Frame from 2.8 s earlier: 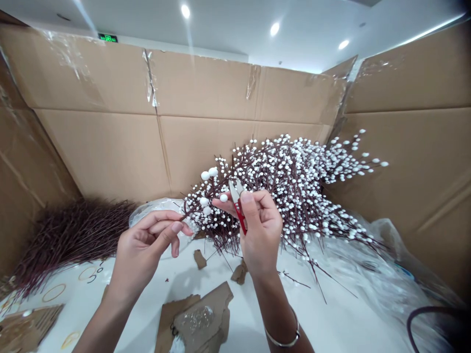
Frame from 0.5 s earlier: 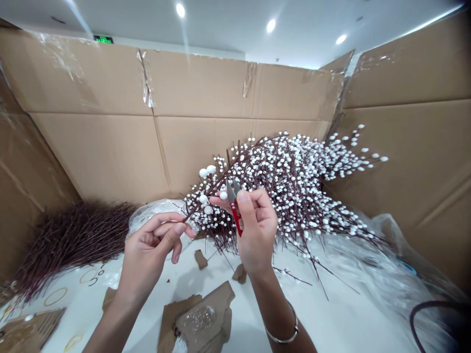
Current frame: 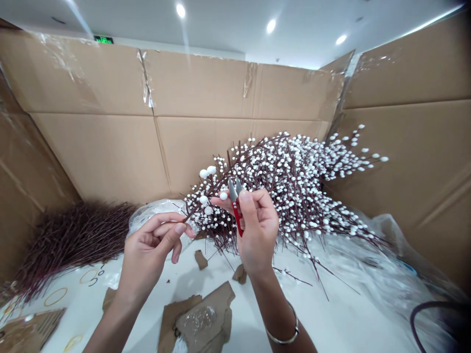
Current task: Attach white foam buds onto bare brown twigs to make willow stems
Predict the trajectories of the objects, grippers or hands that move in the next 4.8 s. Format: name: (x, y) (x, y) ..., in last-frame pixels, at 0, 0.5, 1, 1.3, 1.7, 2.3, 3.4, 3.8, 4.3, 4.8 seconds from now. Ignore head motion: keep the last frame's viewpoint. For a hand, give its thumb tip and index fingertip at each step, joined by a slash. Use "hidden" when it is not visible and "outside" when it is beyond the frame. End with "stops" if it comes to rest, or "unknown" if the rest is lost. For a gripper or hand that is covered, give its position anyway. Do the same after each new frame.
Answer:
red-handled thread snips: (235, 205) (235, 205) (235, 205) (234, 205) (238, 201) (194, 227) (190, 231) (191, 232) (194, 229) (194, 226)
brown twig with a few white buds: (196, 206) (196, 206) (195, 205) (193, 204) (195, 267) (182, 281) stops
left hand: (182, 222)/(180, 220) (181, 223)/(179, 220) (181, 222)/(178, 219) (179, 219)/(177, 217) (178, 259)/(176, 266) (158, 225)/(164, 219) (163, 234)/(167, 224) (139, 223)/(149, 233) (151, 225)/(152, 230) (142, 221)/(153, 227)
right hand: (245, 191)/(243, 204) (244, 191)/(241, 202) (243, 193)/(241, 203) (241, 194)/(240, 204) (246, 192)/(244, 202) (194, 227)/(194, 232) (188, 233)/(186, 236) (189, 230)/(187, 236) (193, 228)/(192, 233) (197, 224)/(196, 231)

